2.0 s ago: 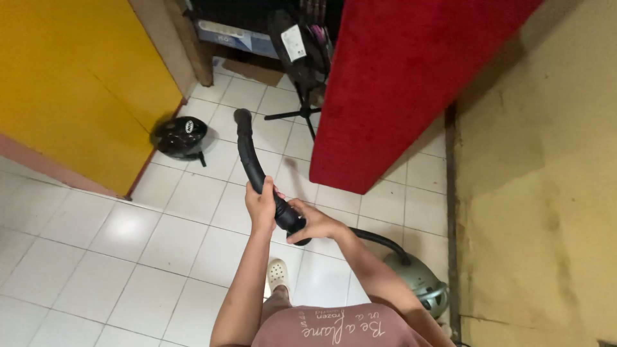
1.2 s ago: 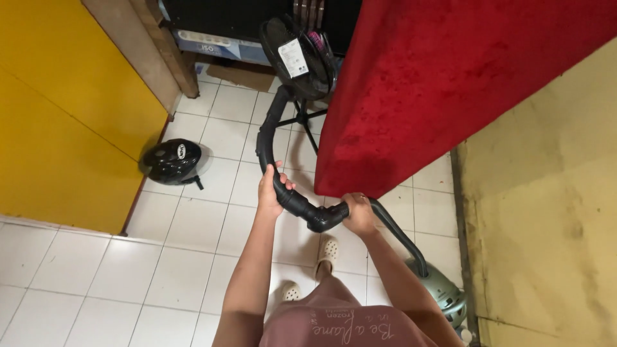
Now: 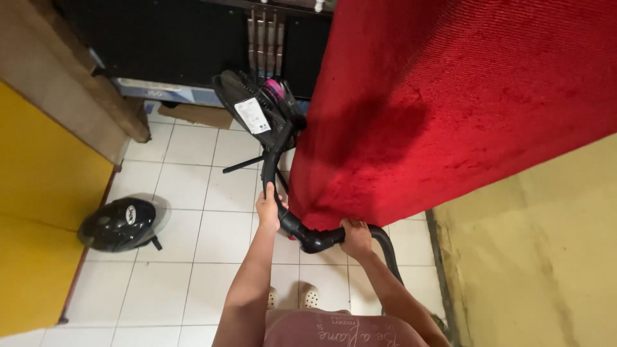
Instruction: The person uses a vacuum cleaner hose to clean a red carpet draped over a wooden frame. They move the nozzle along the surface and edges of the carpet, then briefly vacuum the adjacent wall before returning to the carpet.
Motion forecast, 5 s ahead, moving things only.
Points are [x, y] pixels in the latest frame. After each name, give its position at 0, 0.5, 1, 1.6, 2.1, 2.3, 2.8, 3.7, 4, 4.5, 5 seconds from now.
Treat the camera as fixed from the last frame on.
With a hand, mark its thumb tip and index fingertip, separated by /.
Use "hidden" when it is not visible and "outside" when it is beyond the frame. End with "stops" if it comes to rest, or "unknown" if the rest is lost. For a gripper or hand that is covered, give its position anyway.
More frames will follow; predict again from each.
black vacuum hose with nozzle: [291, 225] [283, 228] [277, 238] [277, 274] [301, 299] [303, 299] [293, 255] [282, 219] [275, 222] [278, 225] [278, 227]
left hand: [270, 181]/[275, 192] [271, 182]/[276, 194] [266, 192]/[274, 208] [257, 230]/[265, 240] [278, 254]/[286, 263] [279, 254]/[286, 261] [266, 208]/[273, 218] [269, 174]/[273, 186] [262, 180]/[266, 192] [266, 184]/[270, 196] [267, 183]/[270, 195]
right hand: [341, 241]/[341, 226] [332, 250]/[334, 238] [327, 262]/[328, 249] [333, 286]/[329, 274] [355, 305]/[354, 294] [350, 327]/[348, 296] [305, 289]/[311, 253] [286, 248]/[297, 228] [280, 250]/[290, 231] [282, 253]/[294, 235] [280, 254]/[293, 237]

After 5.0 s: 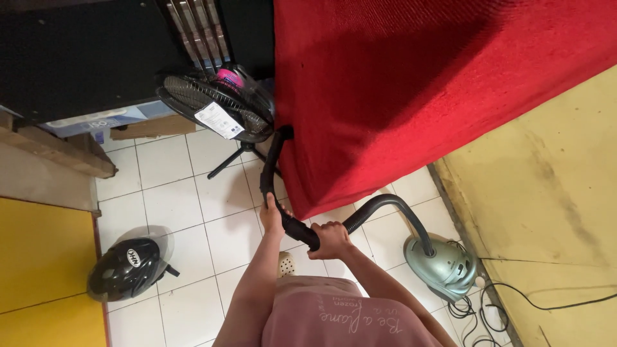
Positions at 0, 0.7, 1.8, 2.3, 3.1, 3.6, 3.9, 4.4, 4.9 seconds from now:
black vacuum hose with nozzle: [297, 229] [319, 251] [346, 284] [338, 269] [298, 214] [292, 204] [295, 206] [310, 219] [330, 233]
left hand: [269, 190]/[277, 200] [285, 214]/[297, 223] [308, 254]/[316, 255] [299, 236]/[308, 241] [268, 177]/[275, 186] [265, 162]/[271, 174] [269, 165]/[276, 177] [279, 180]/[286, 190] [296, 197]/[304, 206]
right hand: [309, 255]/[315, 233] [334, 273]/[339, 250] [366, 306]/[364, 279] [356, 293]/[356, 264] [313, 242]/[314, 217] [302, 231]/[307, 207] [305, 233]/[309, 208] [324, 245]/[326, 220] [348, 258]/[349, 233]

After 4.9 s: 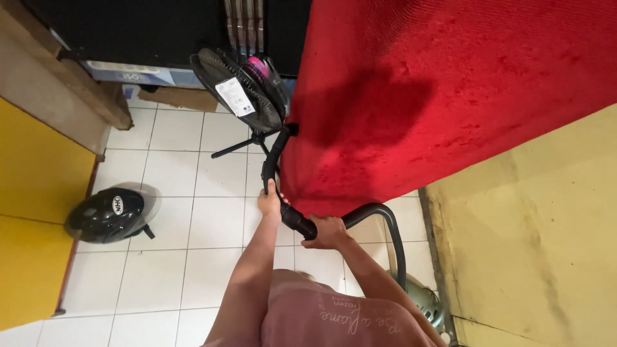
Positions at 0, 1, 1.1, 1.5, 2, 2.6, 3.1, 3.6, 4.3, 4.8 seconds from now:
black vacuum hose with nozzle: [293, 219] [313, 246] [314, 248] [299, 254] [275, 204] [264, 180] [271, 189] [276, 200] [291, 231] [298, 258]
left hand: [272, 176]/[277, 188] [284, 208]/[291, 218] [284, 210]/[291, 221] [267, 219]/[274, 228] [253, 164]/[257, 175] [257, 137]/[258, 152] [262, 149]/[262, 164] [267, 161]/[266, 177] [274, 191]/[276, 208] [273, 218]/[279, 231]
right hand: [301, 246]/[310, 224] [329, 272]/[334, 250] [329, 273]/[333, 252] [316, 278]/[320, 258] [280, 229]/[287, 207] [261, 202]/[275, 187] [270, 212]/[281, 194] [281, 224]/[293, 206] [300, 257]/[311, 236] [310, 285]/[319, 263]

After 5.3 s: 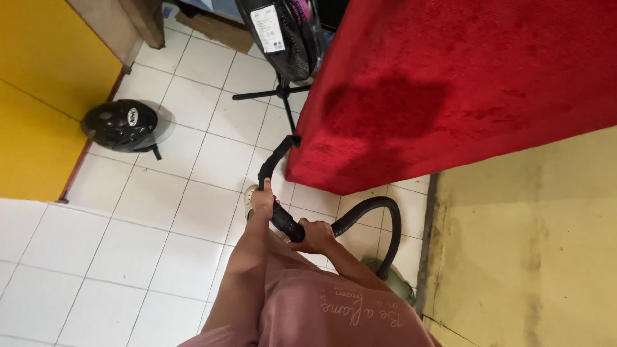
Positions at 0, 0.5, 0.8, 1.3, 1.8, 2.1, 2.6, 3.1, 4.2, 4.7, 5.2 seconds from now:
black vacuum hose with nozzle: [282, 220] [271, 217] [268, 188] [274, 117] [281, 111] [279, 122] [283, 142] [283, 162] [276, 214] [269, 169] [271, 97]
left hand: [269, 175]/[271, 191] [252, 174]/[253, 190] [253, 143]/[252, 159] [281, 69]/[276, 80] [294, 62]/[289, 79] [286, 75]/[286, 90] [282, 95]/[285, 110] [279, 112]/[281, 125] [267, 161]/[271, 172] [259, 114]/[264, 125] [272, 42]/[274, 59]
right hand: [285, 249]/[300, 231] [277, 243]/[286, 224] [272, 213]/[283, 197] [266, 140]/[278, 136] [270, 127]/[286, 128] [270, 140]/[288, 139] [277, 165]/[293, 160] [279, 185]/[294, 176] [276, 241]/[290, 227] [267, 193]/[281, 178] [262, 119]/[281, 113]

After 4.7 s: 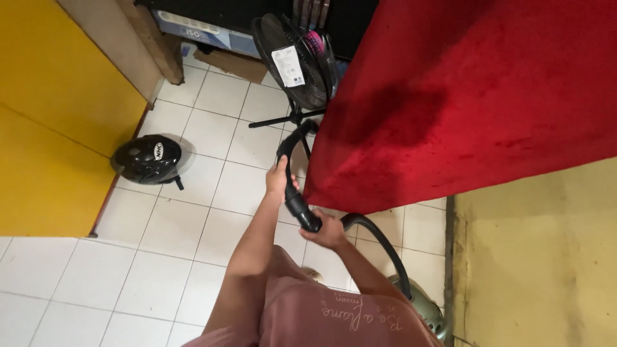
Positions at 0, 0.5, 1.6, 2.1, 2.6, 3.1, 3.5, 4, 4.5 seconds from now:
black vacuum hose with nozzle: [298, 207] [295, 137] [302, 145] [306, 172] [311, 203] [309, 216] [300, 201] [294, 144] [298, 126]
left hand: [286, 155]/[289, 164] [293, 87]/[296, 101] [305, 95]/[306, 110] [305, 120]/[306, 133] [305, 149]/[307, 162] [300, 162]/[302, 174] [289, 149]/[292, 160] [291, 92]/[293, 106] [310, 77]/[309, 93]
right hand: [298, 232]/[310, 215] [288, 159]/[304, 151] [295, 167]/[312, 160] [301, 197]/[317, 185] [310, 230]/[323, 214] [307, 243]/[320, 225] [299, 228]/[311, 210] [289, 169]/[302, 156] [287, 145]/[303, 144]

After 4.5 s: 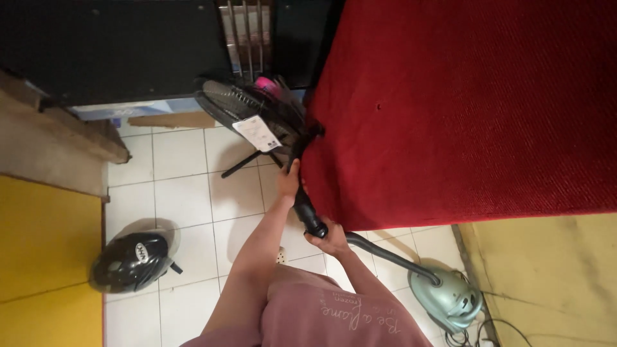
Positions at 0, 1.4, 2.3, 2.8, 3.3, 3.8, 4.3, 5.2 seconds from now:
black vacuum hose with nozzle: [306, 211] [336, 265] [356, 309] [340, 301] [306, 240] [301, 213] [307, 218] [342, 284]
left hand: [300, 157]/[303, 170] [313, 217]/[317, 223] [326, 264]/[333, 273] [305, 257]/[312, 262] [281, 192]/[288, 202] [288, 162]/[293, 173] [294, 166]/[298, 178] [319, 237]/[325, 243]
right hand: [303, 236]/[316, 225] [342, 290]/[351, 269] [363, 333]/[368, 308] [350, 326]/[352, 298] [313, 267]/[317, 240] [300, 241]/[314, 221] [306, 246]/[320, 228] [344, 305]/[352, 280]

